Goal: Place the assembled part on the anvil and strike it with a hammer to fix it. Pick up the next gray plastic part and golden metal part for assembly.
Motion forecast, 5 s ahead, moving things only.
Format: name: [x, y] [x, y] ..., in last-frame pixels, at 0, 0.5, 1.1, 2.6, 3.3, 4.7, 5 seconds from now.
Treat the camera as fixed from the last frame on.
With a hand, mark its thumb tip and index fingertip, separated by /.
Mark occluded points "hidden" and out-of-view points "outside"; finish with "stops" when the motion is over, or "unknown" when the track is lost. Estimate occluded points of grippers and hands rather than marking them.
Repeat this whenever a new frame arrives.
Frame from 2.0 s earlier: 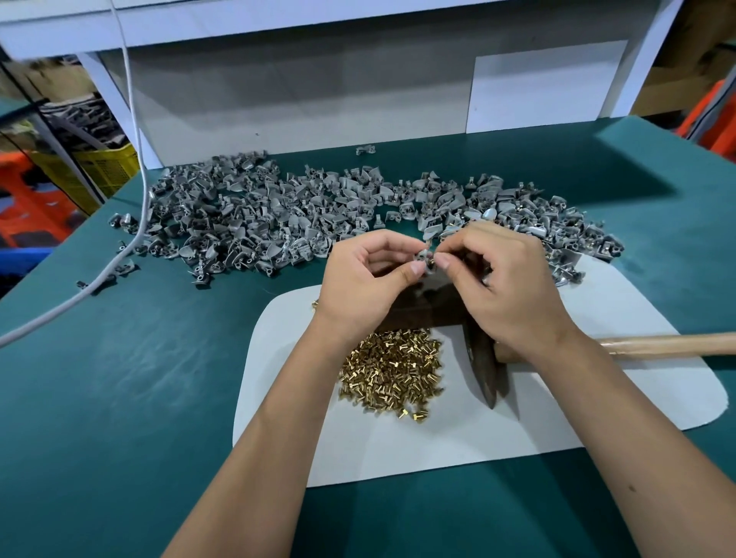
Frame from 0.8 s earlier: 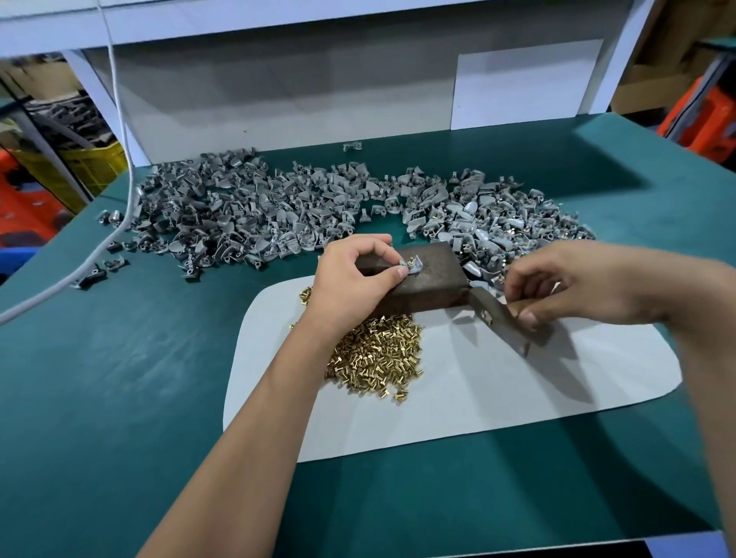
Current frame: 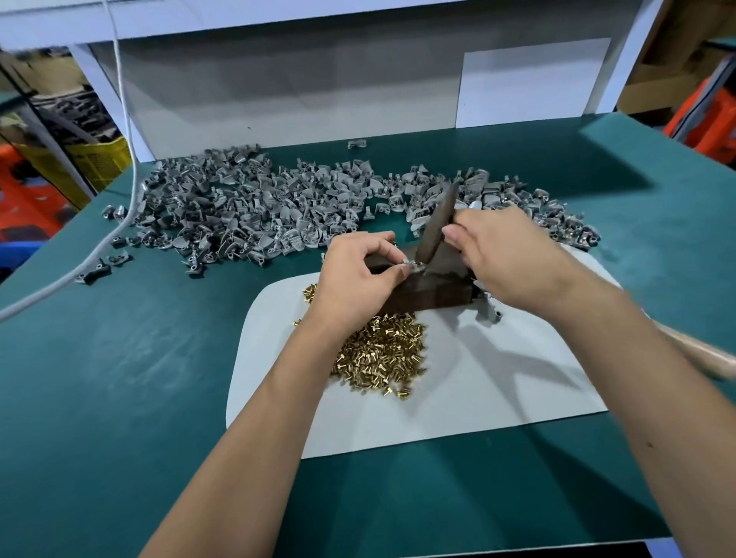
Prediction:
wooden-handled hammer: [438, 223] [438, 193] [425, 203] [456, 335] [490, 334] stops
left hand: [404, 269]/[406, 266] [406, 269]/[408, 265] [406, 271]/[408, 265] [404, 267]/[410, 265] [409, 259]/[412, 260] [230, 275]/[208, 252] [237, 271]/[254, 261]
right hand: [445, 227]/[461, 252] [448, 196]/[453, 208] [438, 202]/[444, 215] [464, 348]/[468, 328] [420, 269]/[419, 252] [294, 333]/[291, 314] [304, 318]/[306, 317]

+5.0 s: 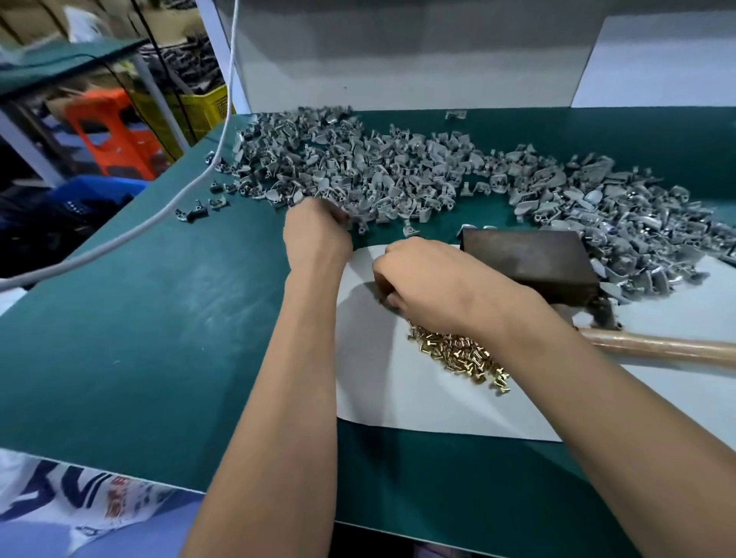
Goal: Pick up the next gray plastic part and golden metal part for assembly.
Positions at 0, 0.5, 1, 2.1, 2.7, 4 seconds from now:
gray plastic part: hidden [370, 210] [403, 212] [539, 218] stops
left hand: [328, 231]/[345, 223] [375, 218]/[374, 203] [397, 197]/[400, 187] [525, 240]/[531, 210] [529, 239]/[532, 211] [526, 237]/[532, 223]
right hand: [396, 288]/[397, 287] [375, 287]/[395, 274] [422, 239]/[406, 244] [551, 223]/[564, 207] [555, 230]/[562, 227] [559, 222]/[551, 221]

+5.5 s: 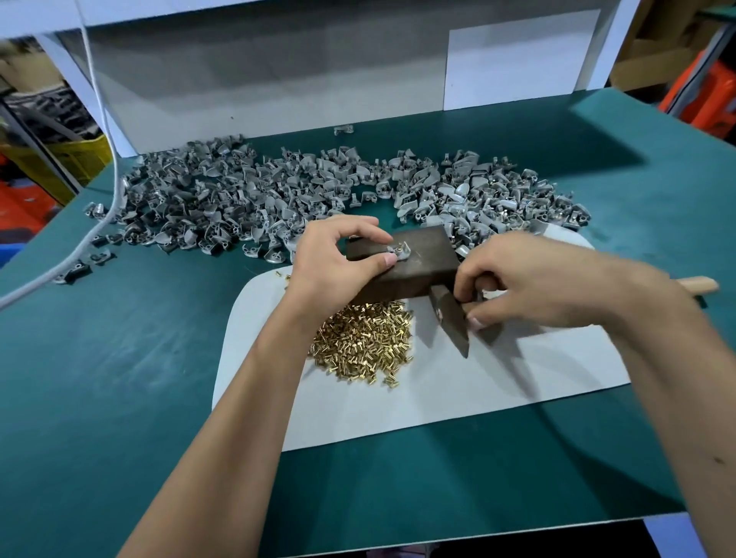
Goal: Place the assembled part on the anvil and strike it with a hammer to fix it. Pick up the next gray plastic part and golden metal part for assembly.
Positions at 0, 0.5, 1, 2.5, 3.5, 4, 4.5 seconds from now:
wooden-handled hammer: [453, 318] [419, 202] [430, 167] [413, 205] [436, 322] [558, 318] [558, 318]
gray plastic part: [399, 251] [401, 252] [401, 251] [399, 252] [402, 250] [402, 233] [425, 215]
left hand: [393, 258]/[390, 242] [393, 258]/[390, 254] [392, 257]/[391, 253] [391, 258]/[388, 251] [389, 253]/[394, 252] [374, 230]/[377, 235] [290, 251]/[293, 244]
right hand: [464, 322]/[463, 312] [422, 223]/[438, 240] [436, 177]/[447, 198] [420, 214]/[437, 236] [449, 333]/[459, 309] [393, 240]/[405, 233] [419, 214]/[432, 217]

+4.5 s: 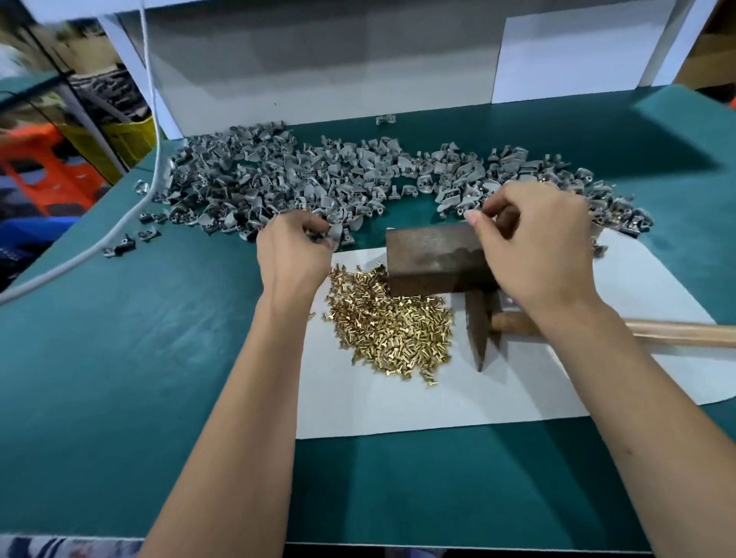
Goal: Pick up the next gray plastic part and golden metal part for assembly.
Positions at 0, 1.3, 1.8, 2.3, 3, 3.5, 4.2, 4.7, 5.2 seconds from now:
gray plastic part: [330, 235] [349, 216] [416, 219] [421, 217] [439, 213] [441, 214] [443, 227] [436, 215] [449, 212]
small brass rivet: hidden hidden [447, 220] [458, 221] [452, 209] [445, 219] [446, 236] [437, 219] [453, 218]
left hand: [329, 240]/[332, 233] [351, 212]/[343, 215] [412, 221]/[410, 206] [417, 231]/[419, 210] [430, 232]/[433, 204] [430, 234]/[433, 205] [438, 243]/[438, 216] [423, 223]/[433, 203] [449, 237]/[444, 210]
right hand: [468, 209]/[481, 214] [364, 294]/[369, 294] [464, 220]/[444, 209] [470, 224]/[453, 209] [457, 213]/[455, 199] [452, 218]/[454, 202] [456, 232]/[459, 226] [452, 212]/[447, 208] [466, 206]/[462, 204]

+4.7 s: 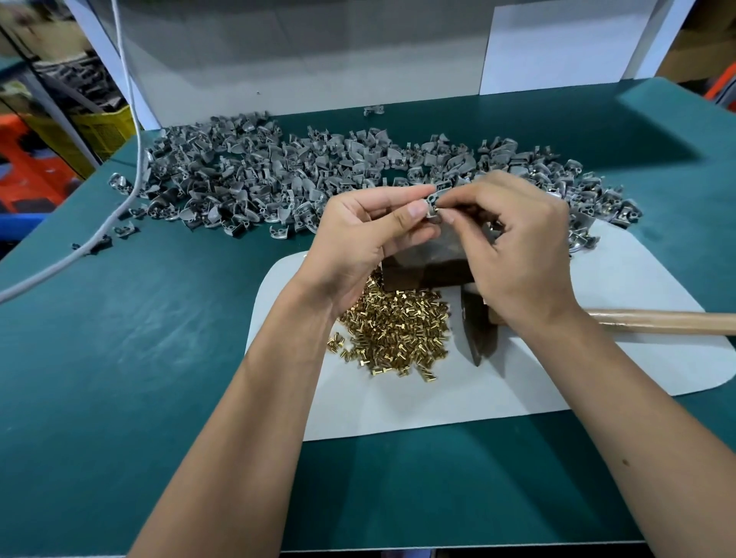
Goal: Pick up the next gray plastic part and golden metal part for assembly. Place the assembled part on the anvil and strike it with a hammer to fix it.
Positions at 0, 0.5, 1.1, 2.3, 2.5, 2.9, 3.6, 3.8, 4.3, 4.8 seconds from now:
wooden-handled hammer: [615, 320] [615, 320] [615, 320] [493, 295] [498, 198] [465, 169] [457, 189] [480, 137] [464, 191] [473, 210]
gray plastic part: [432, 206] [445, 203] [446, 214] [436, 237] stops
small brass rivet: [434, 211] [449, 209] [450, 221] [437, 233] stops
left hand: [419, 215]/[428, 193] [445, 229]/[439, 201] [442, 237]/[438, 214] [423, 239]/[426, 231] [423, 238]/[427, 234] [422, 241]/[426, 237] [421, 240]/[421, 240] [421, 242]/[421, 239] [420, 241]/[424, 238] [423, 236]/[428, 233]
right hand: [449, 203]/[443, 199] [463, 196]/[459, 195] [462, 210]/[455, 209] [503, 301]/[510, 296] [503, 211]/[515, 227] [466, 179]/[482, 203] [459, 203]/[472, 216] [472, 163]/[486, 178] [472, 201]/[490, 220] [473, 227]/[513, 236]

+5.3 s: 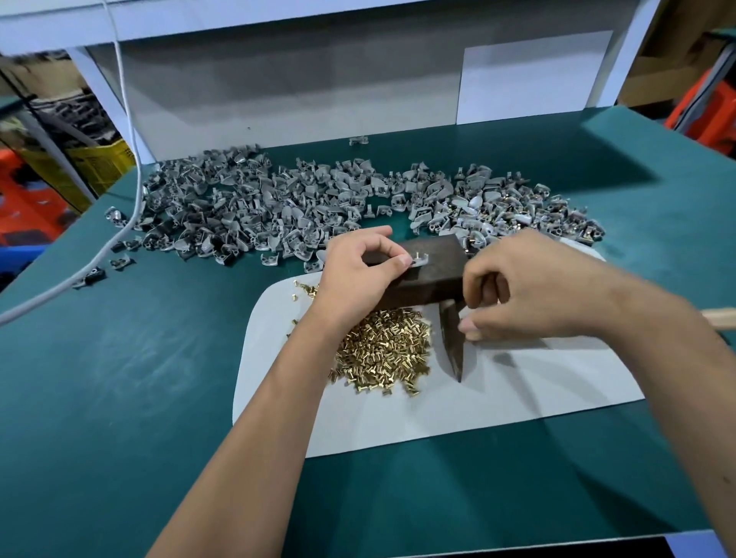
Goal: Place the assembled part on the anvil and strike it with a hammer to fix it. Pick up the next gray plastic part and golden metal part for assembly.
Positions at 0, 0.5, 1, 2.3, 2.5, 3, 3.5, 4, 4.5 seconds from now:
wooden-handled hammer: [453, 335] [576, 329] stops
gray plastic part: [419, 260] [437, 241] [462, 227] hidden hidden hidden hidden hidden hidden
gray plastic part: hidden hidden [322, 259] [276, 205] [344, 206] [411, 233] stops
small brass rivet: hidden hidden hidden hidden [376, 267] [416, 245] [415, 248] [414, 243] hidden
left hand: [405, 260]/[410, 263] [381, 233]/[383, 247] [320, 264]/[332, 249] [286, 221]/[276, 210] [345, 222]/[339, 204] [407, 258]/[401, 231] [410, 266]/[403, 240] [410, 260]/[403, 237] [406, 238]/[406, 225]
right hand: [460, 325]/[476, 310] [424, 249]/[444, 250] [459, 222]/[478, 233] [314, 325]/[316, 330] [381, 271]/[377, 263] [421, 241]/[427, 219] [419, 246]/[431, 223] [421, 243]/[426, 227] [429, 232]/[427, 231]

